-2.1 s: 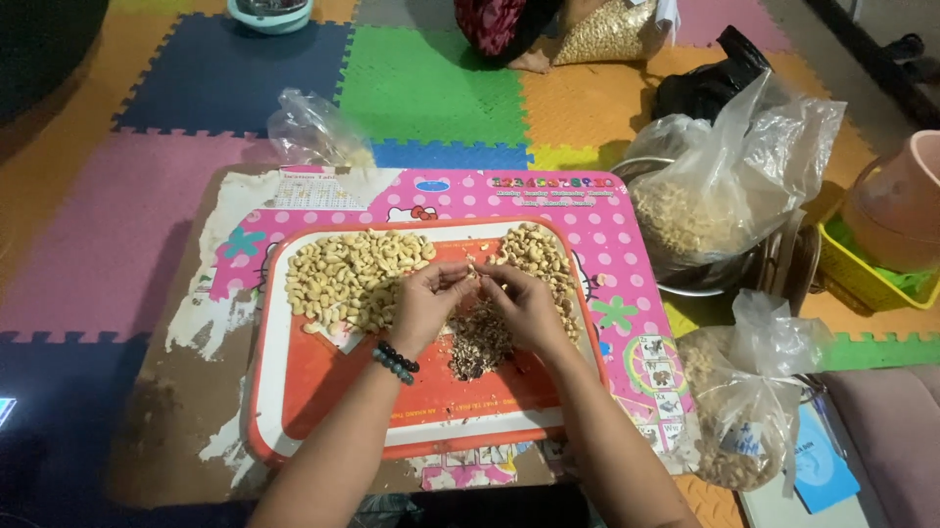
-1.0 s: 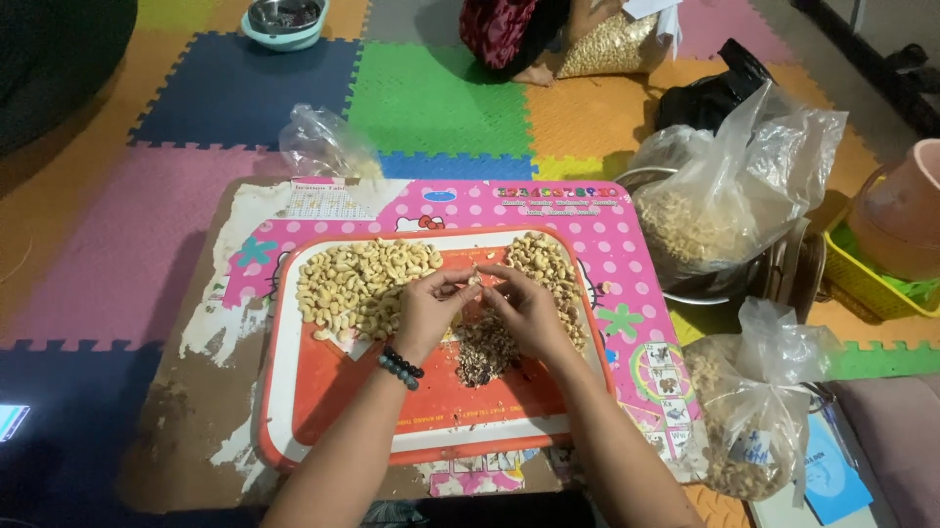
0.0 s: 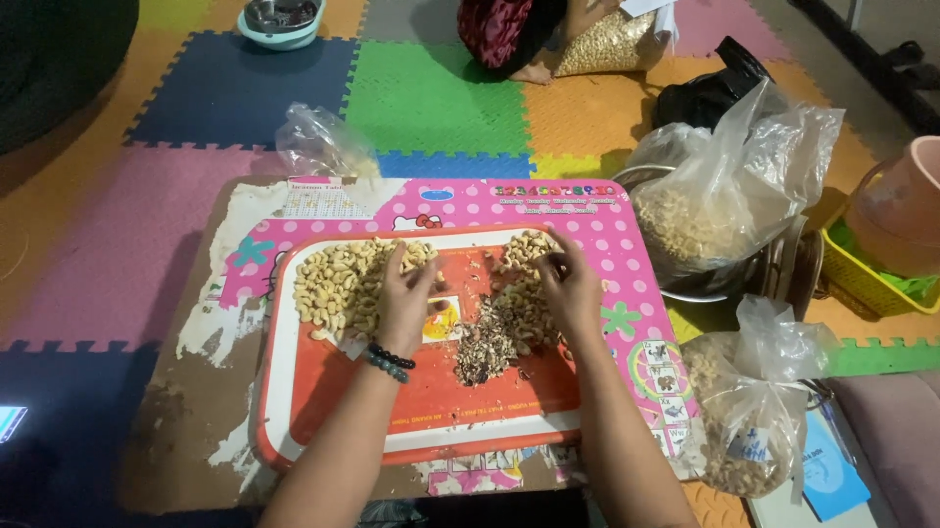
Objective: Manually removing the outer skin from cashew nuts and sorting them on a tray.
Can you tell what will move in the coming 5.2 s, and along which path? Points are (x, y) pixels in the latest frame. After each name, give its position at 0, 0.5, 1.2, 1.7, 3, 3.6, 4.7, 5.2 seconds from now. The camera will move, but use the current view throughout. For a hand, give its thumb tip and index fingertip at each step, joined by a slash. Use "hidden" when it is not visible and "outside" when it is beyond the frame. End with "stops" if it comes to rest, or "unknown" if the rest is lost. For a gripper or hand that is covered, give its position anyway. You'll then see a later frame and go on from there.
left hand: (432, 261)/(400, 249) (477, 303)/(488, 290) (465, 276)/(469, 271) (466, 279)/(467, 269) (474, 279)/(472, 275) stops
right hand: (539, 259)/(549, 227) (525, 288)/(512, 258) (505, 277)/(509, 241) (482, 291)/(477, 266) (484, 290)/(478, 276) (483, 290)/(476, 262) stops

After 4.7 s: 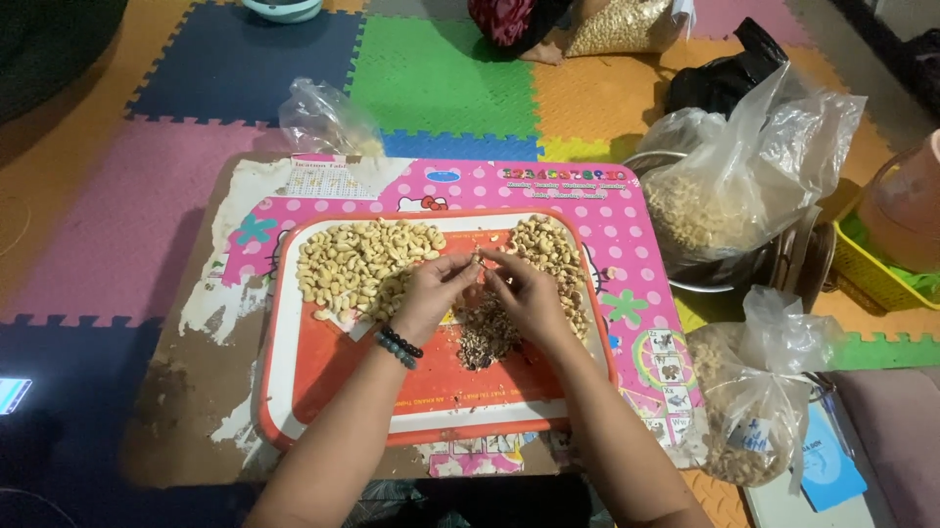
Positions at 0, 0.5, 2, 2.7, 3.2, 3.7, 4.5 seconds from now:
left hand: (480, 269)/(477, 261) (475, 264)/(477, 263) (469, 281)/(482, 255) (478, 262)/(473, 245) (476, 262)/(477, 250) (479, 261)/(474, 257) (468, 253)/(470, 250)
right hand: (485, 276)/(480, 253) (485, 277)/(478, 252) (496, 262)/(491, 234) (502, 265)/(496, 242) (493, 274)/(485, 250) stops

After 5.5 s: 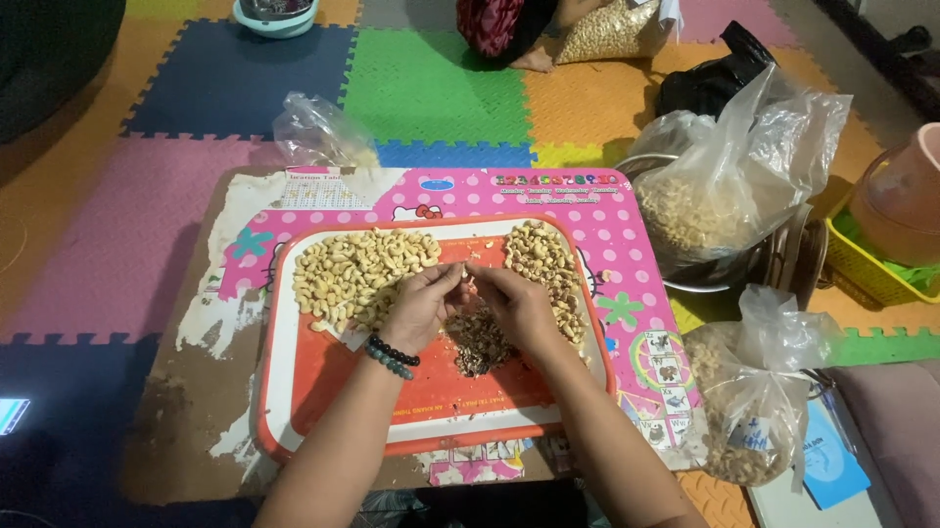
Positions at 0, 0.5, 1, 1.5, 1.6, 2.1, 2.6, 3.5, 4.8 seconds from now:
left hand: (459, 261)/(464, 269) (466, 264)/(468, 273) (453, 265)/(460, 265) (445, 271)/(446, 259) (457, 276)/(462, 267) (476, 285)/(475, 256) (461, 269)/(465, 261) (468, 270)/(470, 259) (475, 274)/(471, 263)
right hand: (480, 288)/(471, 272) (486, 285)/(475, 269) (547, 250)/(573, 210) (532, 252)/(547, 212) (532, 252)/(545, 211) (500, 266)/(513, 223) (510, 267)/(504, 238) (484, 284)/(480, 259) (488, 282)/(482, 260)

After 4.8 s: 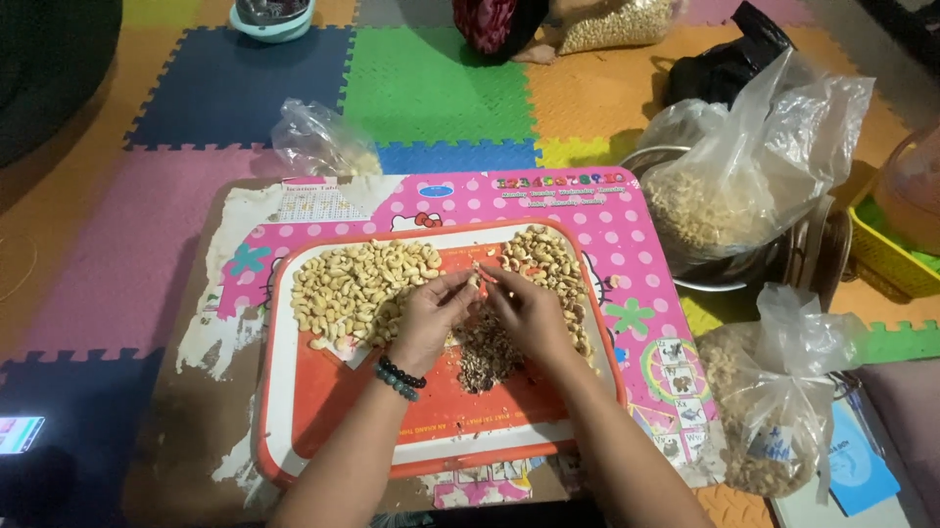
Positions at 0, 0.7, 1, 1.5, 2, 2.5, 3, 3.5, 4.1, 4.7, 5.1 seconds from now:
left hand: (475, 285)/(471, 273) (477, 284)/(477, 285) (477, 285)/(477, 285) (464, 275)/(469, 267) (467, 275)/(471, 268) (464, 280)/(462, 268) (470, 278)/(468, 266) (474, 284)/(469, 272) (465, 274)/(471, 272) (407, 259)/(402, 244) (515, 321)/(500, 274)
right hand: (489, 293)/(482, 271) (493, 294)/(484, 279) (491, 295)/(485, 282) (484, 284)/(480, 260) (484, 290)/(476, 267) (477, 291)/(472, 267) (478, 287)/(474, 266) (481, 290)/(479, 276) (480, 291)/(474, 274) (572, 250)/(586, 219) (538, 277)/(546, 245)

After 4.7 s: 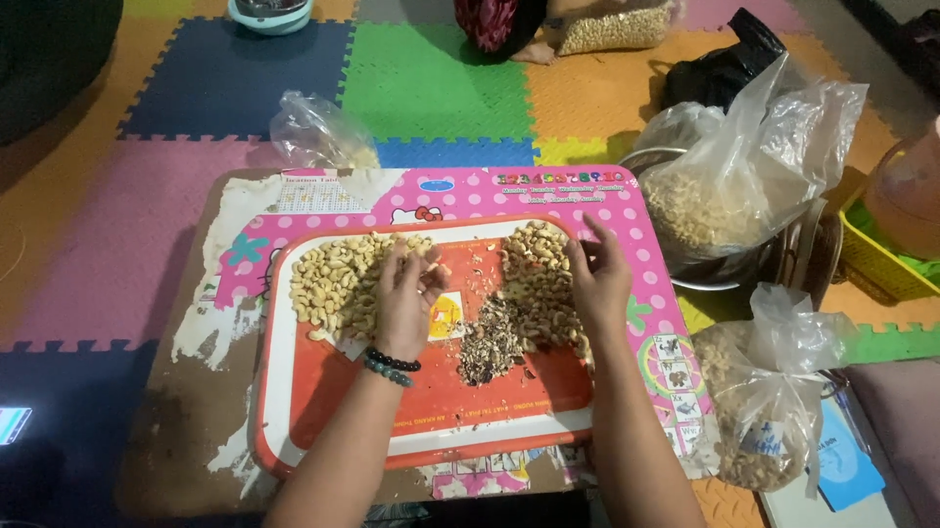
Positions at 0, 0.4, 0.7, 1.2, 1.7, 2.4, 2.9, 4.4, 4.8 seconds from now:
cashew nut: hidden hidden hidden (491, 280) (474, 264) (481, 270) stops
left hand: (410, 252)/(404, 238) (517, 315)/(502, 268) (517, 314)/(527, 278) (487, 289)/(489, 278) (471, 268)/(471, 256) (477, 274)/(477, 267) (473, 272)/(477, 267) (481, 281)/(470, 267) (485, 284)/(474, 274)
right hand: (575, 244)/(589, 214) (539, 272)/(548, 240) (530, 274)/(538, 242) (494, 291)/(502, 237) (486, 286)/(477, 261) (495, 281)/(483, 261) (490, 279)/(481, 259) (485, 288)/(480, 261) (489, 286)/(484, 268)

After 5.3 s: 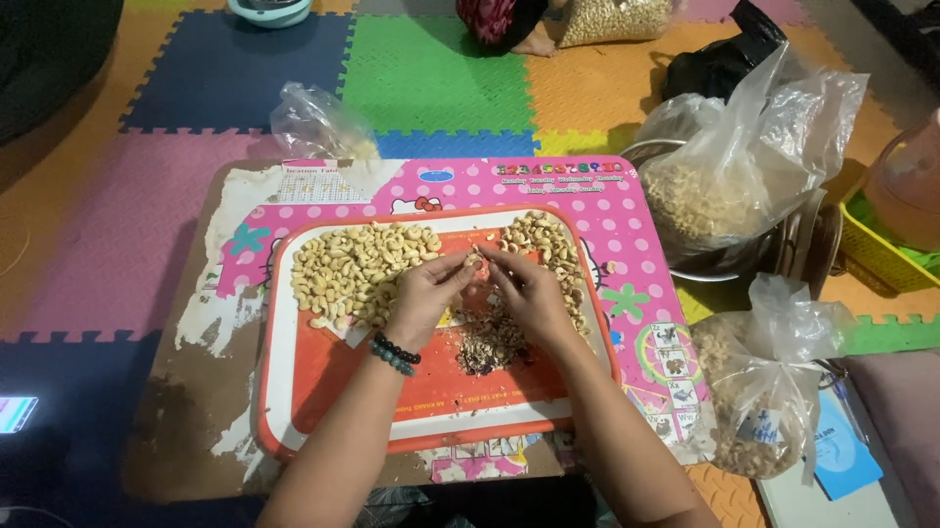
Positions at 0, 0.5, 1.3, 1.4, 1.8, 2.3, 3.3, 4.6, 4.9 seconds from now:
left hand: (472, 267)/(466, 256) (481, 266)/(467, 260) (478, 264)/(469, 254) (477, 268)/(467, 255) (476, 265)/(468, 249) (475, 268)/(469, 254) (478, 266)/(472, 256) (473, 284)/(480, 270) (462, 278)/(467, 264)
right hand: (490, 268)/(480, 250) (483, 273)/(477, 248) (482, 272)/(477, 243) (479, 273)/(472, 248) (490, 266)/(482, 247) (482, 270)/(478, 243) (499, 268)/(480, 255) (533, 355)/(509, 286) (520, 314)/(513, 257)

